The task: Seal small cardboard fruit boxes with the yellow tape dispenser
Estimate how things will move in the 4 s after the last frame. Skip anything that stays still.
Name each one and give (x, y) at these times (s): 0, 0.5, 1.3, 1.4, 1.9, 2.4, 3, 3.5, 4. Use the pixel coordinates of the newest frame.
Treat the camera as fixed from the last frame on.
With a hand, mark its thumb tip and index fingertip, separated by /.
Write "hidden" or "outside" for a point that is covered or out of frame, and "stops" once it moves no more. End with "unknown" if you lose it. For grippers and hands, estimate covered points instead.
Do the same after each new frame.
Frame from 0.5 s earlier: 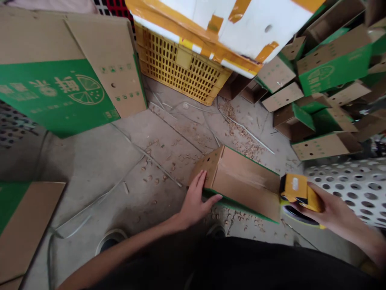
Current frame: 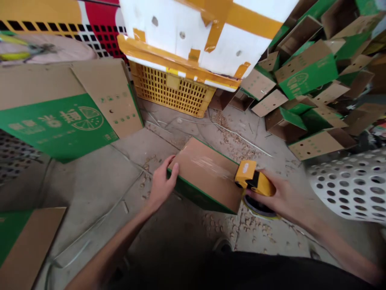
yellow tape dispenser: (273, 188) (251, 176) (247, 179) (249, 180) (251, 182) (260, 195) (285, 220) (269, 221) (245, 205)
left hand: (179, 164)/(177, 156) (201, 175)/(203, 147) (219, 152)/(212, 153) (223, 153)/(216, 155) (233, 160)/(227, 163) stops

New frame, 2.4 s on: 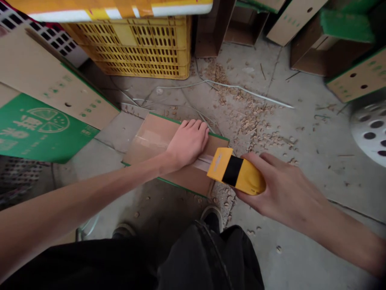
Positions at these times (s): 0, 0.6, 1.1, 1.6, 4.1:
yellow tape dispenser: (236, 172) (278, 197) (264, 195) (239, 178) hidden
small brown and green cardboard box: (174, 156) (173, 155) (173, 155) (172, 154) (123, 134)
left hand: (210, 131)/(204, 134) (207, 131)/(204, 133) (209, 131)/(203, 133) (207, 131)/(204, 133) (105, 107)/(111, 82)
right hand: (238, 186)/(239, 165) (282, 206)/(277, 188) (272, 200)/(267, 189) (215, 176)/(216, 173) unknown

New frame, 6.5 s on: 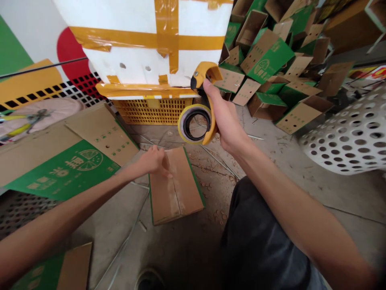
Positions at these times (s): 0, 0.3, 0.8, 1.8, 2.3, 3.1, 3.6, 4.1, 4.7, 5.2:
yellow tape dispenser: (201, 105) (201, 105) (199, 104) (178, 133) (189, 109) (190, 110) (179, 108) (177, 115) (181, 103) (180, 107)
small brown and green cardboard box: (175, 184) (176, 185) (174, 181) (171, 170) (177, 162) (167, 162) stops
left hand: (170, 176)/(162, 159) (172, 175)/(167, 147) (177, 190)/(168, 151) (166, 138)/(163, 136) (167, 147)/(170, 136) (162, 140)/(173, 133) (165, 140)/(172, 127) (162, 131)/(166, 125) (164, 137)/(170, 130) (165, 139)/(171, 135)
right hand: (205, 77)/(195, 92) (204, 76)/(195, 91) (201, 81)/(193, 88) (166, 124)/(186, 127) (181, 97)/(193, 106) (179, 112)/(190, 105) (172, 116)/(180, 103) (169, 123)/(178, 114) (170, 105)/(180, 99) (169, 109)/(178, 101)

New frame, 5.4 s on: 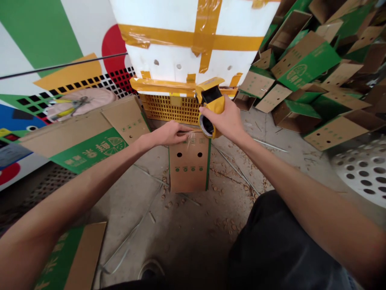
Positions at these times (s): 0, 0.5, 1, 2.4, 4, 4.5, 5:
yellow tape dispenser: (211, 106) (212, 106) (211, 106) (198, 118) (208, 106) stops
left hand: (188, 135)/(196, 133) (189, 134)/(195, 133) (193, 140)/(194, 131) (178, 130)/(179, 124) (190, 139)/(193, 132) unknown
right hand: (201, 109)/(209, 101) (202, 109)/(209, 102) (203, 109)/(209, 100) (194, 126)/(203, 119) (199, 111)/(208, 102) stops

